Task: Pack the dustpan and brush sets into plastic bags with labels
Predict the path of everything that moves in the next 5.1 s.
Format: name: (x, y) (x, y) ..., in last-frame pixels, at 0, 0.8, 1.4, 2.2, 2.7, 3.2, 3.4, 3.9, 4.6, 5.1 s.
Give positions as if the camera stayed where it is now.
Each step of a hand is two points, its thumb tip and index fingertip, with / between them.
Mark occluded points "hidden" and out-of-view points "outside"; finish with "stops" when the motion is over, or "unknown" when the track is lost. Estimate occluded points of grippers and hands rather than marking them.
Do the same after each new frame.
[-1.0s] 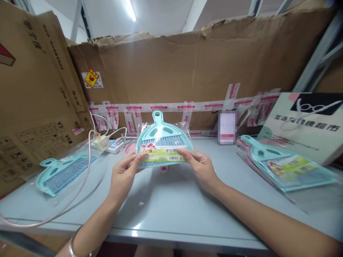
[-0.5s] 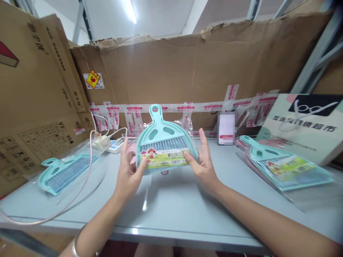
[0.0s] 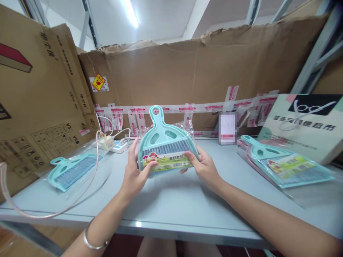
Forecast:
pink dustpan: hidden (143, 153) (143, 153) (152, 146) (199, 188) (208, 166) (209, 163) (217, 172) (189, 187) (183, 184)
pink brush with white bristles: hidden (173, 154) (173, 154) (173, 154) (172, 156) (171, 158) (161, 153) (178, 159) (183, 175) (180, 174)
teal dustpan: (166, 145) (288, 155) (282, 158) (293, 163) stops
teal brush with blue bristles: (163, 141) (283, 151) (278, 153) (289, 159) stops
green and yellow label card: (166, 161) (302, 164) (296, 167) (311, 175) stops
clear plastic bag: (167, 143) (292, 158) (286, 161) (297, 167) stops
left hand: (155, 160)/(137, 138) (159, 163)/(157, 151) (135, 140)/(141, 140) (148, 153)/(154, 153) (172, 163)/(174, 161) (166, 165)/(162, 167) (154, 150)/(151, 149) (175, 129)/(173, 132) (188, 161)/(183, 153) (177, 155)/(170, 165)
right hand: (185, 151)/(182, 141) (324, 152)/(326, 157) (328, 158)/(328, 156) outside (198, 159)/(191, 155) (207, 145)/(206, 145) (209, 144)/(209, 144) (201, 148)/(198, 148) (185, 157)/(183, 160) (178, 153)/(177, 154)

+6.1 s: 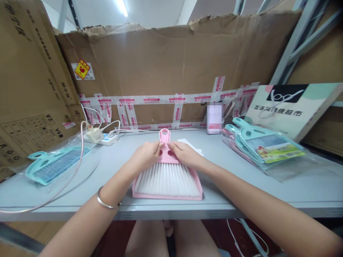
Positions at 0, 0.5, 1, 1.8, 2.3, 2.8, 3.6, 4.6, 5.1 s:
pink dustpan: (167, 173) (171, 173) (172, 174) (171, 173) (164, 166) (162, 164) (169, 159) (160, 126) (172, 136)
pink brush with white bristles: (166, 165) (169, 165) (170, 166) (170, 165) (163, 158) (160, 156) (167, 150) (156, 120) (168, 129)
green and yellow label card: (191, 146) hidden hidden hidden (189, 147) (195, 149) (179, 164) (163, 124) (180, 138)
left hand: (163, 145)/(162, 154) (163, 146)/(163, 153) (162, 149)/(163, 154) (162, 149)/(162, 152) (159, 140)/(153, 152) (157, 138)/(151, 149) (159, 139)/(158, 140) (155, 136)/(154, 121) (136, 139)/(134, 137)
right hand: (168, 143)/(169, 153) (165, 140)/(172, 151) (165, 142)/(175, 152) (164, 140)/(176, 152) (192, 155)/(197, 149) (193, 151)/(193, 140) (169, 154)/(169, 156) (182, 132)/(180, 126) (174, 140)/(175, 135)

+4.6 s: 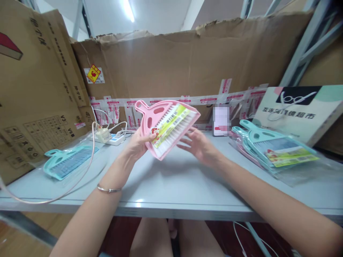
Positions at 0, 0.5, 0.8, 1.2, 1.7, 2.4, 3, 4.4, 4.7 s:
pink dustpan: (167, 127) (179, 136) (180, 133) (188, 128) (199, 126) (180, 143) (174, 144) (165, 145) (166, 146)
pink brush with white bristles: (163, 121) (175, 130) (176, 127) (185, 123) (195, 122) (174, 140) (171, 137) (164, 140) (164, 141)
green and yellow label card: (170, 125) (187, 139) (187, 136) (196, 129) (206, 129) (190, 140) (183, 140) (167, 149) (168, 151)
clear plastic bag: hidden hidden (76, 144) (112, 106) (163, 155) (148, 150) (159, 130) (163, 136) (164, 138)
left hand: (163, 137)/(161, 123) (145, 139)/(142, 137) (91, 137)/(86, 139) (89, 127)/(95, 127) (144, 155)/(149, 152) (135, 140)/(136, 142) (165, 142)/(167, 146) (155, 147)/(154, 142) (156, 150)/(154, 144)
right hand: (188, 133)/(186, 128) (180, 141)/(182, 136) (181, 140)/(183, 134) (189, 133)/(192, 128) (197, 131)/(201, 126) (186, 144)/(183, 135) (177, 147)/(173, 139) (180, 144)/(177, 142) (180, 147)/(177, 145)

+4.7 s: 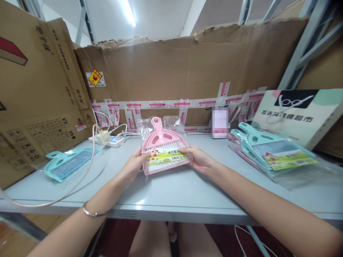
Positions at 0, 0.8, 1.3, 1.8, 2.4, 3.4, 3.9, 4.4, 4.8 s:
pink dustpan: (163, 148) (163, 148) (165, 150) (164, 151) (164, 136) (164, 135) (162, 143) (161, 146) (161, 134)
pink brush with white bristles: (162, 143) (162, 145) (164, 147) (163, 148) (162, 132) (163, 130) (161, 137) (160, 141) (158, 130)
green and yellow label card: (166, 154) (165, 151) (169, 155) (166, 154) (166, 139) (166, 143) (167, 151) (166, 155) (167, 143)
clear plastic bag: (162, 141) (163, 148) (165, 150) (164, 152) (165, 142) (165, 135) (162, 143) (162, 147) (164, 141)
left hand: (154, 152)/(153, 147) (157, 159)/(155, 153) (156, 157)/(151, 156) (156, 153)/(150, 156) (154, 153)/(154, 142) (149, 147)/(145, 150) (157, 159)/(152, 145) (155, 151)/(149, 139) (154, 132)/(147, 129)
right hand: (177, 150)/(174, 147) (179, 153)/(177, 151) (178, 153)/(177, 150) (178, 154)/(175, 153) (180, 141)/(178, 141) (182, 146)/(187, 152) (177, 151)/(178, 138) (177, 152)/(176, 150) (179, 134)/(180, 132)

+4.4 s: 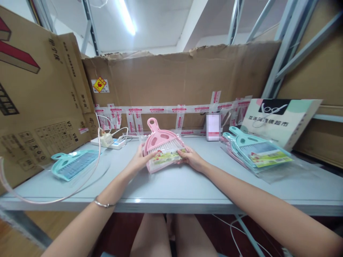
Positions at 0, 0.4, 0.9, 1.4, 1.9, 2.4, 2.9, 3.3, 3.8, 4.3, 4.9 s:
pink dustpan: (162, 147) (162, 130) (170, 134) (172, 137) (169, 122) (151, 108) (150, 128) (152, 128) stops
pink brush with white bristles: (161, 143) (159, 121) (167, 121) (168, 122) (168, 120) (165, 98) (170, 120) (173, 132) stops
green and yellow label card: (166, 156) (167, 139) (176, 140) (179, 138) (180, 140) (201, 139) stops
clear plastic bag: (162, 148) (164, 143) (171, 141) (99, 121) (99, 132) stops
teal dustpan: (258, 149) (258, 149) (258, 149) (258, 149) (258, 149) (258, 149) (258, 149) (258, 149) (260, 159) (259, 159) (190, 132)
teal brush with blue bristles: (256, 146) (256, 146) (256, 146) (256, 146) (256, 146) (256, 146) (256, 146) (256, 146) (257, 155) (256, 154) (188, 128)
green and yellow label card: (271, 157) (271, 157) (271, 157) (271, 157) (271, 157) (271, 157) (271, 157) (271, 157) (275, 178) (275, 179) (202, 143)
clear plastic bag: (262, 152) (262, 152) (262, 152) (262, 152) (262, 152) (262, 152) (262, 152) (262, 152) (263, 163) (263, 163) (192, 131)
left hand: (157, 151)/(151, 140) (155, 135)/(149, 132) (160, 131)/(156, 139) (87, 123)/(74, 119) (157, 130)/(156, 128) (147, 131)/(143, 127) (133, 155)/(142, 155) (136, 151)/(144, 148) (138, 144)/(142, 138) (140, 144)/(145, 138) (186, 124)/(182, 124)
right hand: (176, 152)/(175, 151) (178, 137)/(179, 135) (179, 140)/(188, 140) (182, 138)/(190, 138) (184, 136)/(190, 137) (169, 129)/(167, 129) unknown

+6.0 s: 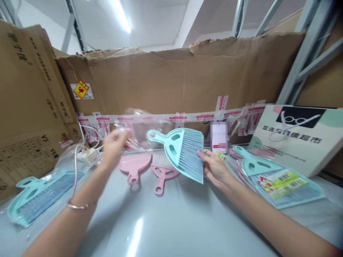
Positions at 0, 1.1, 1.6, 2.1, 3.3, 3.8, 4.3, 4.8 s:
teal dustpan: (183, 151) (151, 166) (133, 159) (137, 161) stops
teal brush with blue bristles: (181, 149) (156, 167) (165, 163) (170, 161) stops
clear plastic bag: (138, 130) (64, 146) stops
teal dustpan and brush set: (273, 180) (273, 180) (273, 180) (273, 180) (185, 165) (184, 154) (194, 152) (179, 160)
green and yellow label card: (282, 183) (282, 183) (282, 183) (282, 183) (191, 169) (193, 164) (211, 155) (204, 163)
clear plastic bag: (281, 186) (281, 186) (281, 186) (281, 186) (191, 172) (181, 155) (138, 143) (99, 132)
left hand: (125, 132)/(121, 141) (143, 174)/(137, 161) (130, 166)/(131, 168) (139, 167)/(135, 164) (170, 163)/(162, 163) (169, 157)/(160, 162) unknown
right hand: (194, 152)/(197, 153) (164, 167)/(160, 162) unknown

